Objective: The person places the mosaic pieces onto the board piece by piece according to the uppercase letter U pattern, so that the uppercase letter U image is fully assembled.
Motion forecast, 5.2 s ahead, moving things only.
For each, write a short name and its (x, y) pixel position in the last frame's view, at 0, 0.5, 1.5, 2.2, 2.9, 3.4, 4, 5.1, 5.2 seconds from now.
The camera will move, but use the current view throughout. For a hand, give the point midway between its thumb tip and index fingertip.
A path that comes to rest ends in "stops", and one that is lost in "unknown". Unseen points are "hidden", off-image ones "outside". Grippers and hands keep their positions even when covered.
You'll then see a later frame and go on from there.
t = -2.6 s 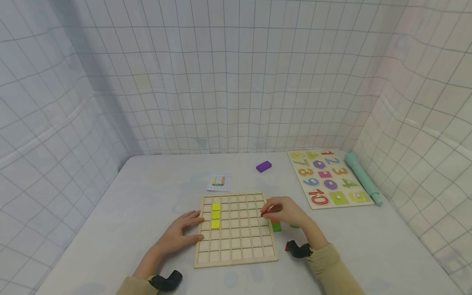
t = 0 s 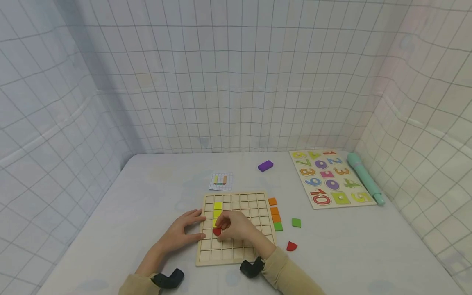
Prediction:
right hand: (210, 233) (210, 231) (224, 222) (269, 209) (284, 214) (285, 217) stops

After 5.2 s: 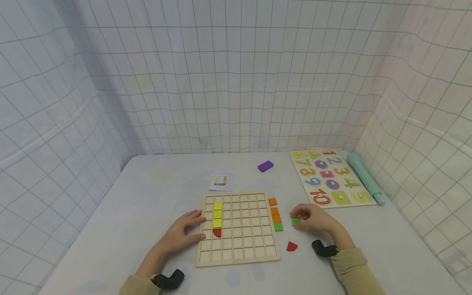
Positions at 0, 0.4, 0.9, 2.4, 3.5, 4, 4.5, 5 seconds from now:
green square mosaic piece: (296, 222) (294, 220) (282, 219) (227, 232) stops
right hand: (285, 221) (283, 220) (270, 219) (215, 230) (217, 229) (224, 223) (252, 208) (264, 214)

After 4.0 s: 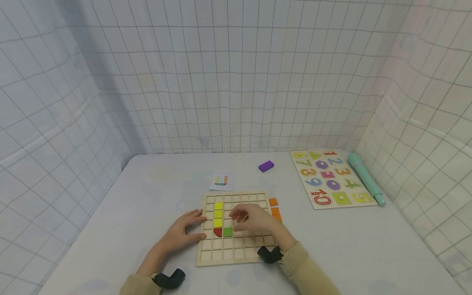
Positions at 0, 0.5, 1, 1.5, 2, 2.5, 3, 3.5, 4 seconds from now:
right hand: (224, 223) (252, 208) (264, 214) (269, 216) (270, 220) (271, 224) stops

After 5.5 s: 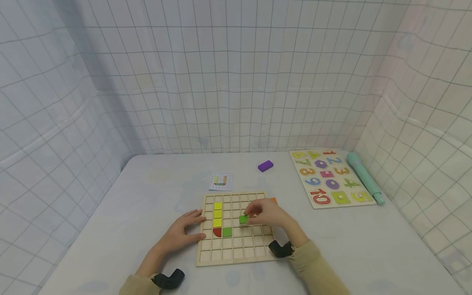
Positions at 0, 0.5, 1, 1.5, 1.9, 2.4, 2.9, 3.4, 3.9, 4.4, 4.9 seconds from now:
green square mosaic piece: (243, 219) (238, 225) (237, 230) stops
red quarter-circle mosaic piece: (291, 246) (291, 246) (291, 246) (291, 246) (291, 246) (291, 246) (291, 246) (291, 246) (291, 246) (289, 245) (286, 236)
right hand: (238, 219) (232, 225) (231, 229) (231, 230) (233, 228) (249, 214) (269, 214) (275, 227) (277, 234) (278, 239) (279, 234)

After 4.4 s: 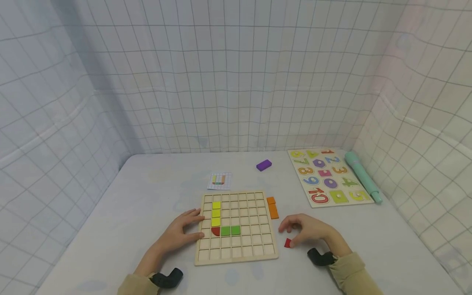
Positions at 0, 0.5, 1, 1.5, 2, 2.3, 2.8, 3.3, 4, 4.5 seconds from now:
red quarter-circle mosaic piece: (288, 243) (284, 235) (285, 233) (283, 232) (275, 223) (260, 221) (250, 225) (247, 227) stops
right hand: (276, 238) (277, 233) (276, 232) (276, 230) (266, 222) (251, 222) (241, 226) stops

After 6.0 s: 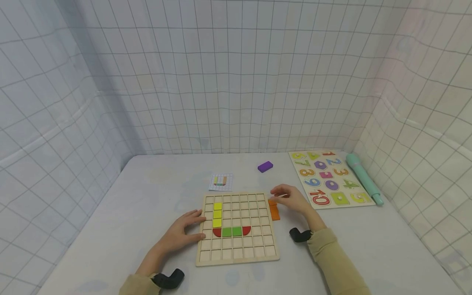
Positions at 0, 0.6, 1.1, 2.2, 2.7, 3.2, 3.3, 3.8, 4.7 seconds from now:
orange square mosaic piece: (272, 202) (272, 202) (271, 202) (272, 202) (273, 200) (275, 198) (274, 197) (261, 195) (247, 219)
right hand: (263, 195) (264, 198) (265, 199) (266, 200) (268, 200) (269, 198) (268, 197) (256, 196) (242, 217)

